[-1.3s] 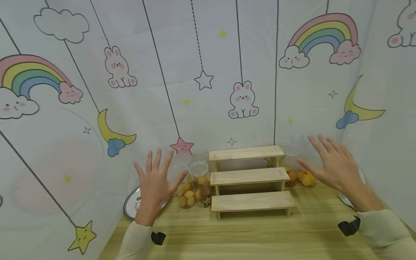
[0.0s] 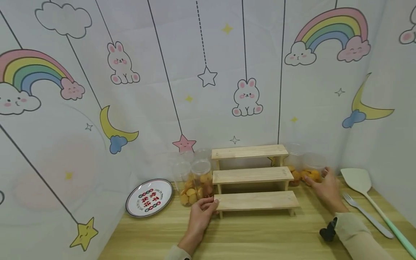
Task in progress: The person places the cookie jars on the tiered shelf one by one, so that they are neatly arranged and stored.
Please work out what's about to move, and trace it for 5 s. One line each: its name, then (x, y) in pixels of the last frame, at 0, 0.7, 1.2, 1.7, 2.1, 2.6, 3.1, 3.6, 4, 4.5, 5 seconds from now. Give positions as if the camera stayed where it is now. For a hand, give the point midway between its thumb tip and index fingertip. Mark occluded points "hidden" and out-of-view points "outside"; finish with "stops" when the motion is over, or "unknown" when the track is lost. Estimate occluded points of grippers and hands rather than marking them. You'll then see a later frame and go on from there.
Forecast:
short clear jar of yellow cookies: (313, 169) (317, 173) (319, 169) (278, 156) (251, 148) (236, 146) (232, 141) stops
right hand: (310, 170) (313, 173) (312, 173) (275, 158) (246, 148) (233, 142) (231, 145) (231, 146) (249, 147) (295, 146) (294, 154)

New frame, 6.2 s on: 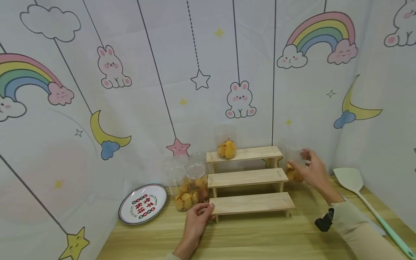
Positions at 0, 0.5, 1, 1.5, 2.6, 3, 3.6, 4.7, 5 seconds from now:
tall clear jar of round biscuits: (296, 162) (292, 152) (274, 139) (263, 135) stops
left hand: (209, 201) (209, 201) (209, 203) (208, 203) (209, 203) (209, 204) (209, 203) (172, 194) (175, 190)
right hand: (290, 154) (287, 140) (270, 131) (261, 128) (258, 147) (257, 146) (269, 147) (283, 193) (283, 193)

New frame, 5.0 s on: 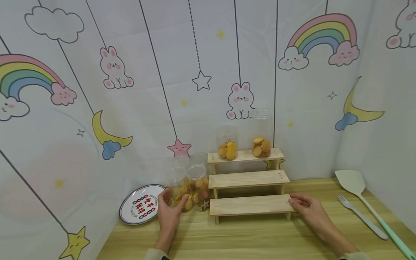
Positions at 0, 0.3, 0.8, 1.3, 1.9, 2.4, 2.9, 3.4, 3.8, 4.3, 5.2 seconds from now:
tall clear jar of round biscuits: (180, 190) (179, 189) (173, 181) (164, 162) (222, 160) (251, 161) (265, 158) stops
left hand: (175, 190) (177, 192) (173, 184) (164, 165) (219, 161) (247, 165) (261, 165) (262, 165) (252, 172) (211, 173) (196, 189)

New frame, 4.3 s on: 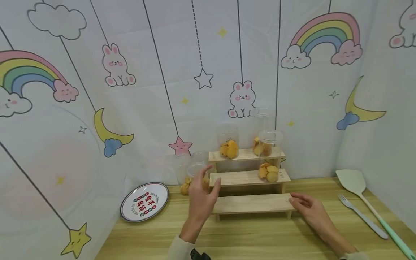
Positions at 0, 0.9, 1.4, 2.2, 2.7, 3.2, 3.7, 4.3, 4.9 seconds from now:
clear jar with brown and star cookies: (198, 176) (200, 186) (199, 184) (187, 169) (221, 163) (231, 160) stops
left hand: (212, 171) (197, 187) (194, 184) (188, 166) (216, 164) (224, 165) (224, 166) (200, 169) (180, 173)

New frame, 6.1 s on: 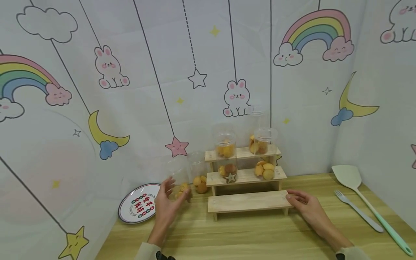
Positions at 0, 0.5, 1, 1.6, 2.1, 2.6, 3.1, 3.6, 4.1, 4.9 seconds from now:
tall clear jar of swirl cookies: (179, 181) (193, 182) (224, 185) (265, 187) (272, 181) stops
left hand: (178, 182) (194, 183) (222, 187) (260, 189) (266, 185) (267, 187) (266, 187) (224, 182) (189, 176) (196, 177)

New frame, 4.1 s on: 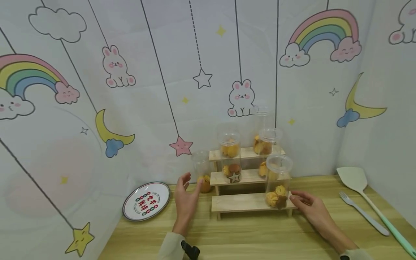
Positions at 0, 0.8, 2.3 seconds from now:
clear jar of golden cookies: (202, 173) (202, 172) (212, 184)
left hand: (193, 176) (200, 177) (209, 188)

